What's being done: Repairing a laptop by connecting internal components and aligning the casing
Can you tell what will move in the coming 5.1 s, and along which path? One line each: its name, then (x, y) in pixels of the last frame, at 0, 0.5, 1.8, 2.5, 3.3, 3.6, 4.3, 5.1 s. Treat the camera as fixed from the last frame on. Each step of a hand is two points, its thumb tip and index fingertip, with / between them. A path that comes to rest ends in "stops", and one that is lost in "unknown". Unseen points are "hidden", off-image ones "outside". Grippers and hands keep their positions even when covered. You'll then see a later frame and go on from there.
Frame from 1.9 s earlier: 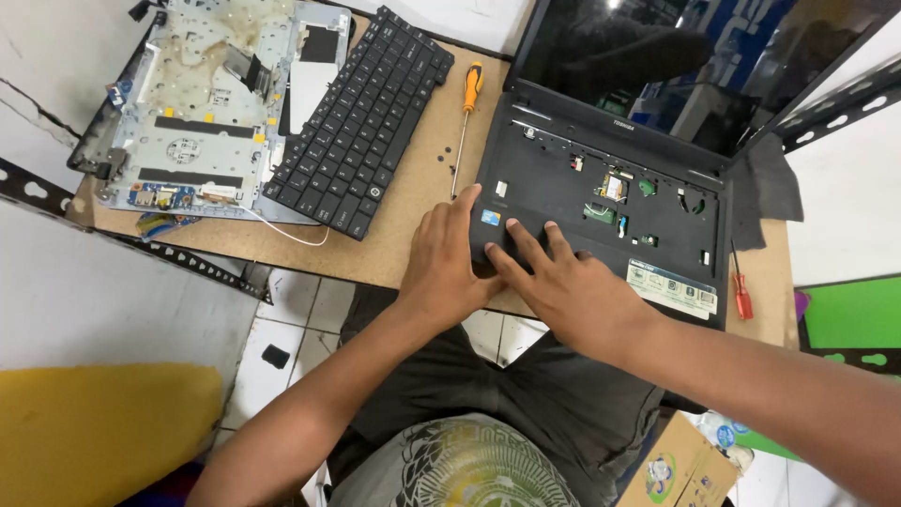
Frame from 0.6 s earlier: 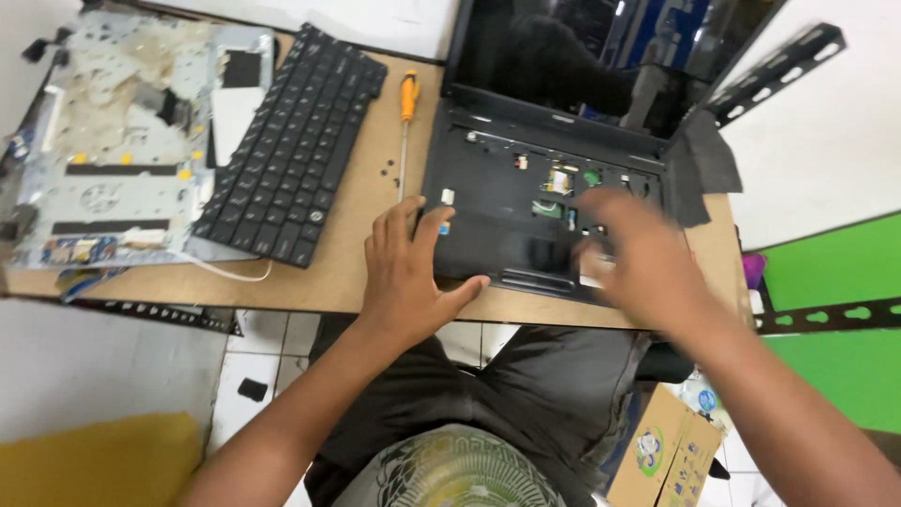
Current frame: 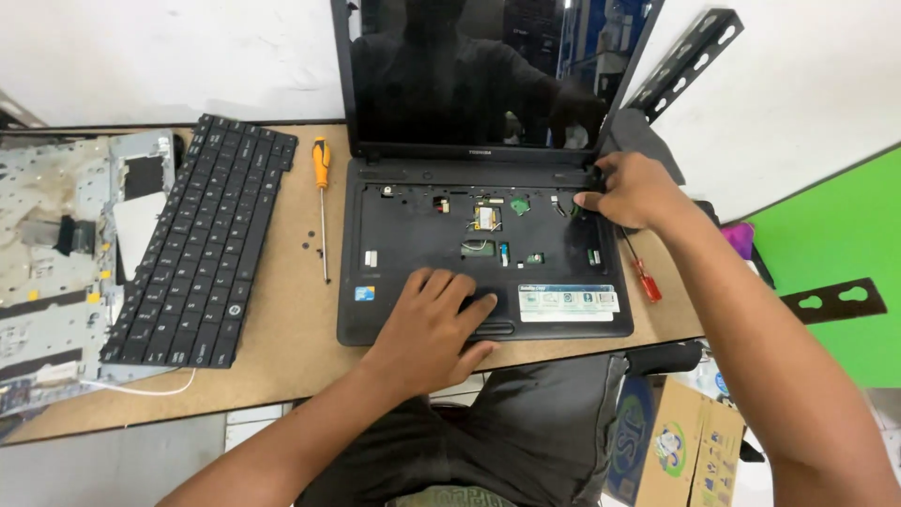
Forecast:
black Toshiba laptop: (480, 166) (482, 168) (508, 170) (512, 179) (519, 181) (522, 181) (522, 177) (534, 187)
left hand: (495, 347)/(491, 304) (501, 339)/(493, 330) (597, 346)/(641, 304) (583, 370)/(639, 320) (610, 350)/(632, 327) (618, 354)/(640, 326) (621, 355)/(636, 329) (623, 380)/(632, 360)
right hand: (580, 200)/(601, 169) (591, 211)/(598, 174) (646, 215)/(656, 200) (610, 347)/(634, 299) (632, 345)/(637, 324) (635, 343)/(635, 318) (660, 339)/(649, 317) (621, 276)/(620, 273)

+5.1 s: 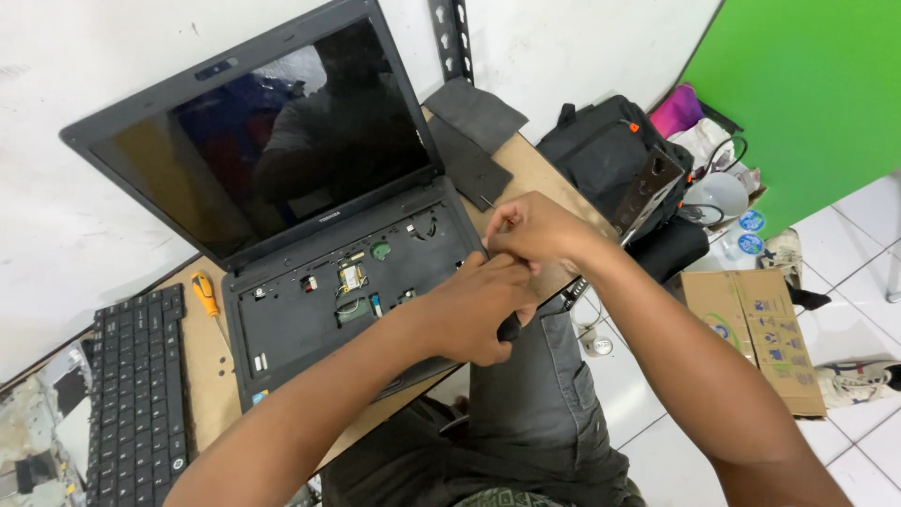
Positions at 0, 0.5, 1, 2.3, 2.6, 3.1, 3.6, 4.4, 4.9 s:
black Toshiba laptop: (334, 228) (335, 229) (329, 232) (316, 232) (312, 233) (308, 236) (304, 235) (315, 232) (316, 231)
left hand: (508, 350)/(508, 327) (506, 350)/(508, 330) (502, 342)/(507, 330) (511, 310)/(512, 309) (512, 310)/(517, 305) (504, 318)/(514, 302) (506, 319)/(512, 307) (523, 310)/(529, 299) (460, 263)/(448, 254)
right hand: (487, 246)/(488, 242) (480, 223)/(473, 219) (428, 189)/(449, 204) (439, 169)/(460, 179) (443, 172)/(458, 180) (410, 185)/(442, 173) (406, 185)/(442, 167) (425, 180)/(454, 165) (419, 188)/(437, 173)

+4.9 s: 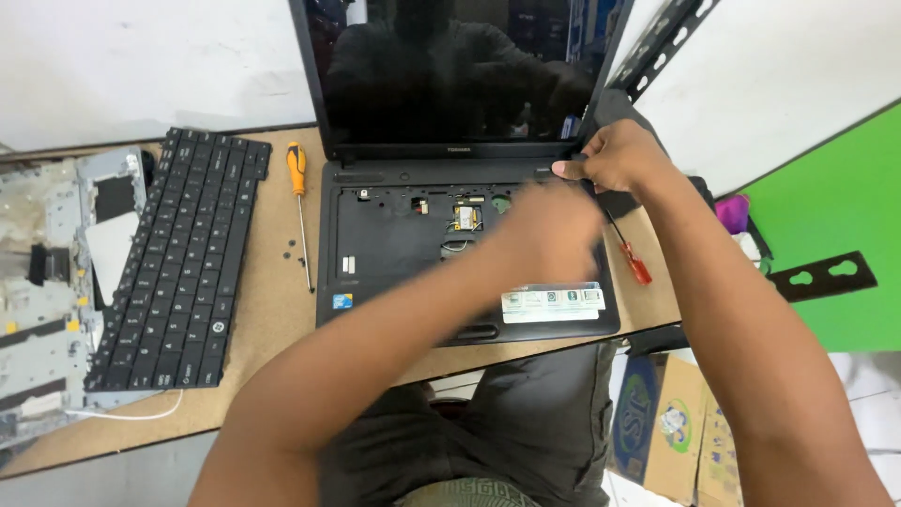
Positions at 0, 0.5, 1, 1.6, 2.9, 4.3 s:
black Toshiba laptop: (460, 163) (466, 159) (470, 157) (473, 161) (494, 168) (496, 200)
small red-handled screwdriver: (629, 256) (629, 256) (629, 256) (629, 256) (642, 257) (623, 213)
left hand: (583, 261)/(572, 248) (569, 186)/(557, 172) (572, 178)/(560, 158) (574, 179)/(557, 160) (558, 359)/(615, 283) (368, 307)/(340, 286)
right hand: (561, 172)/(584, 167) (586, 156)/(588, 168) (587, 155)/(589, 167) (588, 163)/(589, 170) (640, 263)/(645, 260) (598, 221)/(609, 221)

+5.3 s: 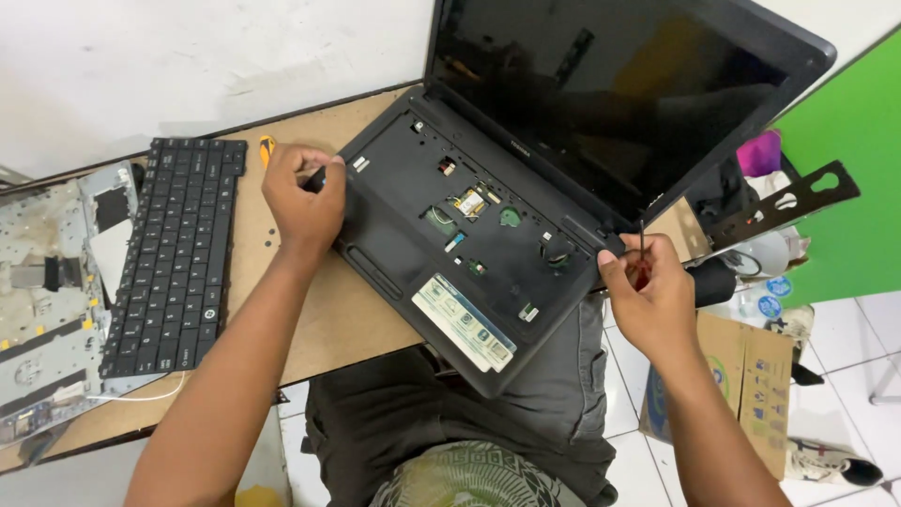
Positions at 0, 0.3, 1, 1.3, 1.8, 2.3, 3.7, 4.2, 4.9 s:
black Toshiba laptop: (510, 159) (524, 157) (544, 163) (546, 164) (542, 164) (548, 163) (534, 160) (533, 162) (513, 158)
small red-handled screwdriver: (642, 263) (645, 281) (661, 305) (674, 300) (671, 291) (665, 295) (668, 279) (654, 269) (657, 271)
left hand: (339, 157)/(330, 163) (366, 151)/(367, 157) (554, 331)/(539, 300) (565, 314)/(568, 281) (565, 311)/(573, 288) (575, 308)/(563, 313) (576, 313)/(556, 328) (579, 308)/(580, 304) (605, 290)/(602, 230)
right hand: (610, 255)/(623, 244) (615, 281)/(630, 246) (647, 308)/(645, 277) (667, 303)/(652, 276) (665, 291)/(640, 265) (656, 293)/(635, 267) (658, 271)/(640, 262) (640, 261)/(631, 260) (640, 262)/(641, 266)

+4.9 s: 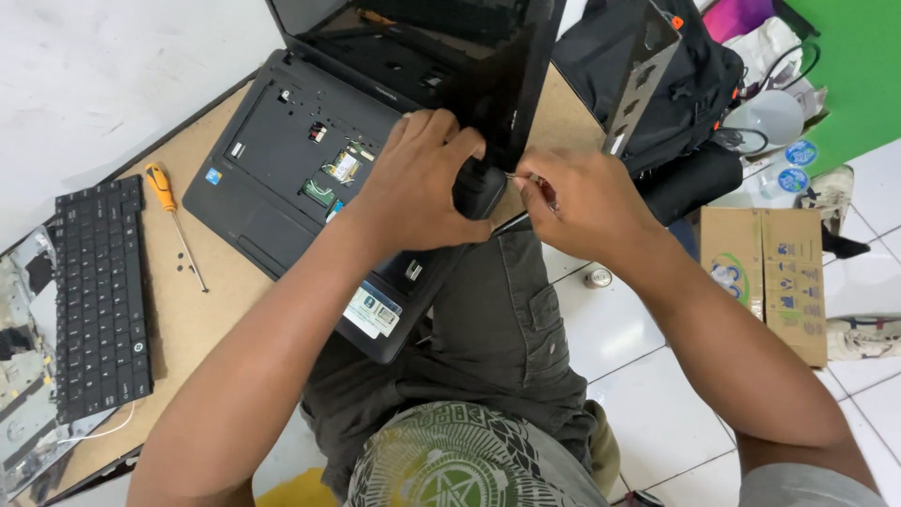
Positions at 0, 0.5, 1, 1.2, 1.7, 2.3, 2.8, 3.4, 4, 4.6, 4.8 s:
black Toshiba laptop: (376, 107) (377, 103) (377, 103) (377, 103) (374, 104) (322, 125) (294, 134) (283, 135) (273, 135) (307, 118) (315, 123)
small red-handled screwdriver: (541, 187) (543, 191) (514, 225) (548, 180) (556, 87) outside outside (502, 192) (525, 223) (530, 193) (524, 189)
left hand: (495, 223)/(476, 158) (440, 310)/(447, 205) (318, 341)/(287, 251) (278, 247)/(230, 186) (229, 188)/(206, 184) (227, 272)/(211, 274) (251, 323)/(220, 313) (354, 315)/(331, 277) (291, 341)/(238, 280) (307, 323)/(270, 311) (317, 323)/(291, 321)
right hand: (523, 182)/(525, 186) (531, 185)/(535, 197) (481, 222)/(506, 207) (525, 172)/(547, 131) (548, 84)/(547, 115) outside/(466, 17) outside/(416, 13) (476, 205)/(478, 192) (499, 224)/(497, 211) (503, 216)/(515, 213) (499, 211)/(516, 209)

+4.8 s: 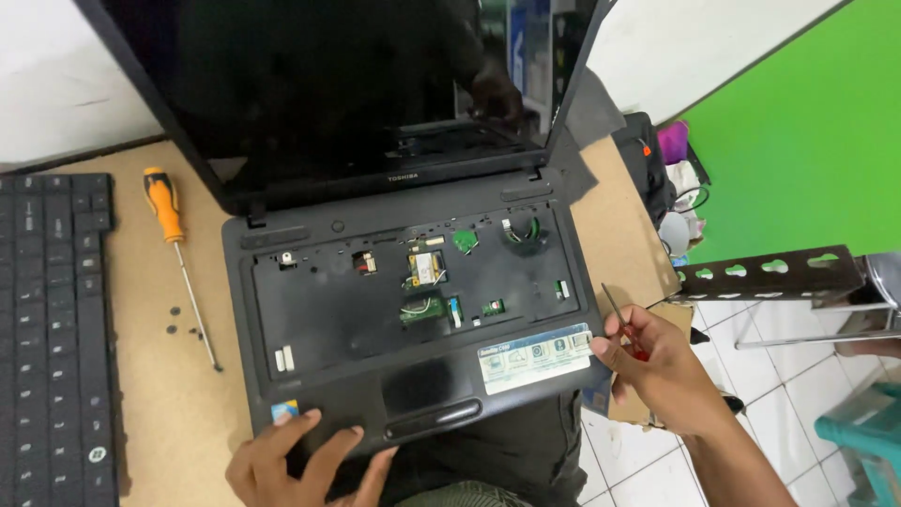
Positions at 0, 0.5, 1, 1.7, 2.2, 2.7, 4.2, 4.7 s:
black Toshiba laptop: (405, 194) (406, 197) (408, 189) (441, 178) (414, 189) (419, 188) (408, 196) (408, 193)
small red-handled screwdriver: (625, 327) (623, 318) (631, 290) (637, 280) (633, 280) (625, 283) (657, 336) (639, 360)
left hand: (387, 441)/(355, 437) (398, 449)/(368, 443) (390, 451)/(397, 446) (374, 454)/(319, 393) (406, 463)/(317, 383) (442, 442)/(401, 370) (604, 356)/(613, 293) (597, 319)/(613, 304)
right hand: (595, 340)/(612, 342) (596, 332)/(628, 349) (608, 305)/(641, 314) (612, 285)/(629, 308) (605, 295)/(641, 307) (596, 301)/(642, 310) (630, 340)/(630, 328) (606, 363)/(624, 323)

